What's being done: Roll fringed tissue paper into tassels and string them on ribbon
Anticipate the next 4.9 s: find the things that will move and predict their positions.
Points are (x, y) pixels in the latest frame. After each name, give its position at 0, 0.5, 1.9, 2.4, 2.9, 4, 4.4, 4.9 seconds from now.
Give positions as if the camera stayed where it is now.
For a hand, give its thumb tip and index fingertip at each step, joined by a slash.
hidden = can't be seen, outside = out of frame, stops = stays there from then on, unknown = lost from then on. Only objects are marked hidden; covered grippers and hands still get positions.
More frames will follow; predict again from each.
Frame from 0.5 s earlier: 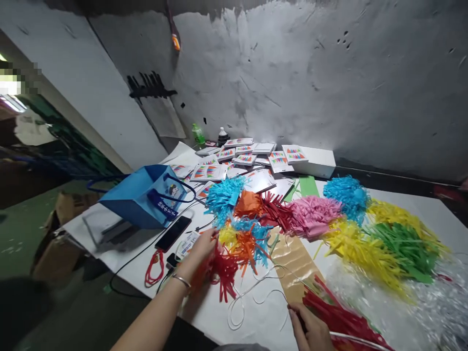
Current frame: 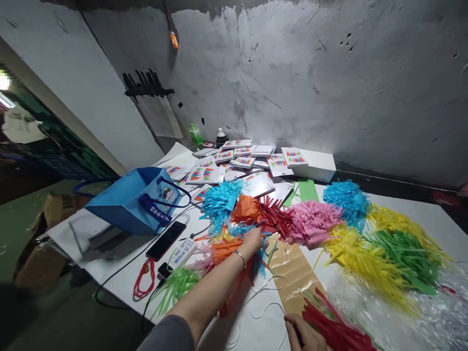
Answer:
light blue paper tassel: (261, 249) (266, 245) outside outside (274, 350) (274, 321) (274, 329) (266, 322)
orange paper tassel: (225, 252) (238, 249) (258, 341) outside outside outside outside outside
white ribbon: hidden hidden (285, 307) (285, 311) (287, 329) (291, 332) (289, 330) (287, 326)
left hand: (264, 238)/(262, 233) (270, 251)/(269, 251) (286, 340)/(287, 341) (282, 340)/(276, 334) (283, 336)/(275, 331) (284, 345)/(283, 346) outside outside

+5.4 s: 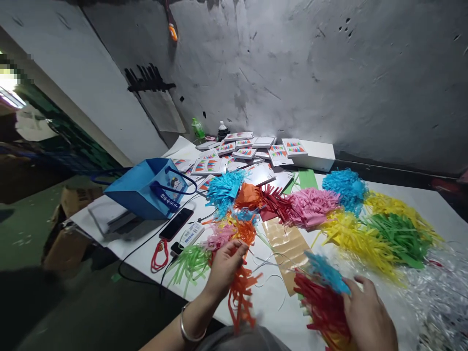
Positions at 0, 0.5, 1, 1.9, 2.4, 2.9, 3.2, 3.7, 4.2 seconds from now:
light blue paper tassel: (327, 272) (323, 280) (323, 280) (323, 280) (323, 280) (323, 280) (323, 280) (351, 275) hidden
orange paper tassel: (241, 291) (254, 313) (259, 304) (262, 299) (265, 291) (240, 277) (296, 284) (335, 278) hidden
white ribbon: (271, 273) (277, 275) (279, 265) (276, 266) (274, 266) (274, 267) (251, 274) (256, 274) (248, 272)
strung bunch of red and yellow tassels: (323, 308) (345, 323) (345, 323) (345, 323) (345, 323) (345, 323) (345, 323) (315, 304) hidden
left hand: (251, 244)/(247, 253) (282, 288)/(278, 272) (272, 275)/(272, 277) (277, 284)/(275, 286) (280, 291)/(281, 293) (276, 278)/(273, 284) (233, 240)/(232, 245) (208, 227)/(204, 232) (215, 238)/(213, 244)
right hand: (332, 282)/(327, 278) (280, 281)/(273, 278) (287, 279)/(284, 278) (280, 282)/(280, 285) (280, 284)/(278, 284) (276, 292)/(274, 299) (325, 294)/(320, 294) (324, 293)/(315, 285) unknown

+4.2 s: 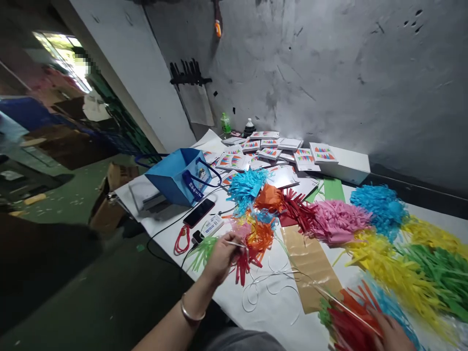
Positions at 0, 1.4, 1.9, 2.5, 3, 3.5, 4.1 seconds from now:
green paper tassel: (203, 253) (203, 253) (213, 255) (243, 268) (267, 295) (269, 323) (267, 314)
white ribbon: (274, 281) (283, 281) (275, 276) (265, 271) (281, 277) (287, 282) (282, 291)
left hand: (243, 237)/(239, 242) (286, 290)/(284, 296) (222, 235)/(219, 231) (243, 276)/(251, 267) (271, 291)/(275, 295) (274, 285)/(280, 295) (276, 291)/(280, 301)

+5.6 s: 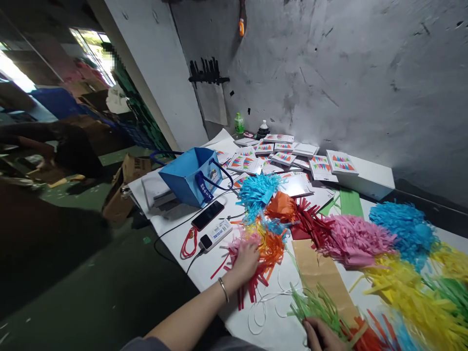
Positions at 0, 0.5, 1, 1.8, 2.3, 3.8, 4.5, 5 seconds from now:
green paper tassel: (318, 309) (318, 309) (318, 309) (318, 309) (318, 309) (346, 323) (350, 324) (350, 324)
yellow paper tassel: (257, 234) (258, 237) (276, 243) outside outside outside outside outside
pink paper tassel: (240, 246) (234, 241) (234, 241) (234, 241) (234, 241) (234, 241) (238, 235) (284, 289)
white ribbon: hidden hidden hidden (314, 328) (316, 338) (299, 313) (301, 306) (302, 300)
left hand: (261, 261)/(264, 260) (255, 234)/(255, 229) (279, 246)/(281, 248) (308, 326)/(310, 331) (312, 333)/(315, 334) (284, 292)/(281, 304) (256, 225)/(254, 220) (291, 310)/(292, 316)

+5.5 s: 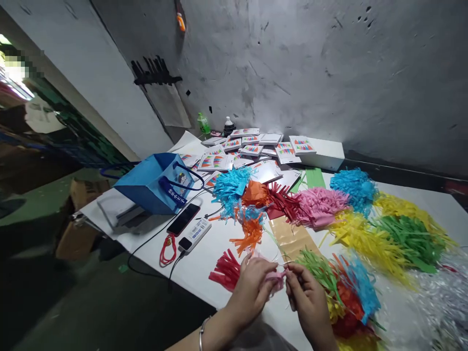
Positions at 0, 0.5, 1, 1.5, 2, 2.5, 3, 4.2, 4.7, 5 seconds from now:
pink paper tassel: (268, 277) (265, 294) (264, 295) (265, 307) (266, 305) (267, 307) (267, 303) (269, 306) (271, 309) (290, 297)
white ribbon: (285, 267) (284, 273) (280, 275) (281, 276) (282, 274) (282, 274) (282, 275) (279, 275) (277, 272) (266, 269)
left hand: (272, 283)/(277, 264) (278, 276)/(278, 279) (276, 281)/(276, 286) (277, 280)/(276, 287) (276, 277)/(275, 285) (274, 279)/(275, 285) (277, 280)/(277, 284) (278, 291)/(284, 298) (280, 290)/(281, 290) (252, 256)/(253, 266)
right hand: (288, 273)/(283, 269) (288, 286)/(285, 288) (285, 297)/(282, 302) (284, 291)/(284, 303) (286, 289)/(286, 301) (288, 289)/(287, 300) (288, 293)/(285, 302) (282, 293)/(283, 306) (276, 296)/(273, 303) (314, 293)/(310, 298)

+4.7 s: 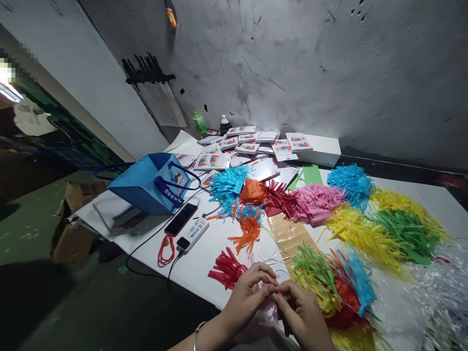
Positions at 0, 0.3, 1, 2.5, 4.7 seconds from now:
pink paper tassel: (268, 305) (288, 292) (302, 278) (302, 278) hidden
red paper tassel: (228, 269) (228, 269) (227, 271) (278, 286) (438, 299)
white ribbon: (274, 269) (263, 266) (264, 267) (264, 264) (285, 272)
left hand: (277, 286)/(278, 287) (249, 254)/(250, 263) (260, 286)/(258, 291) (278, 288)/(281, 291) (226, 231)/(225, 238)
right hand: (273, 292)/(271, 299) (311, 288)/(307, 293) (284, 287)/(282, 289) (284, 292)/(281, 292) (354, 271)/(344, 261)

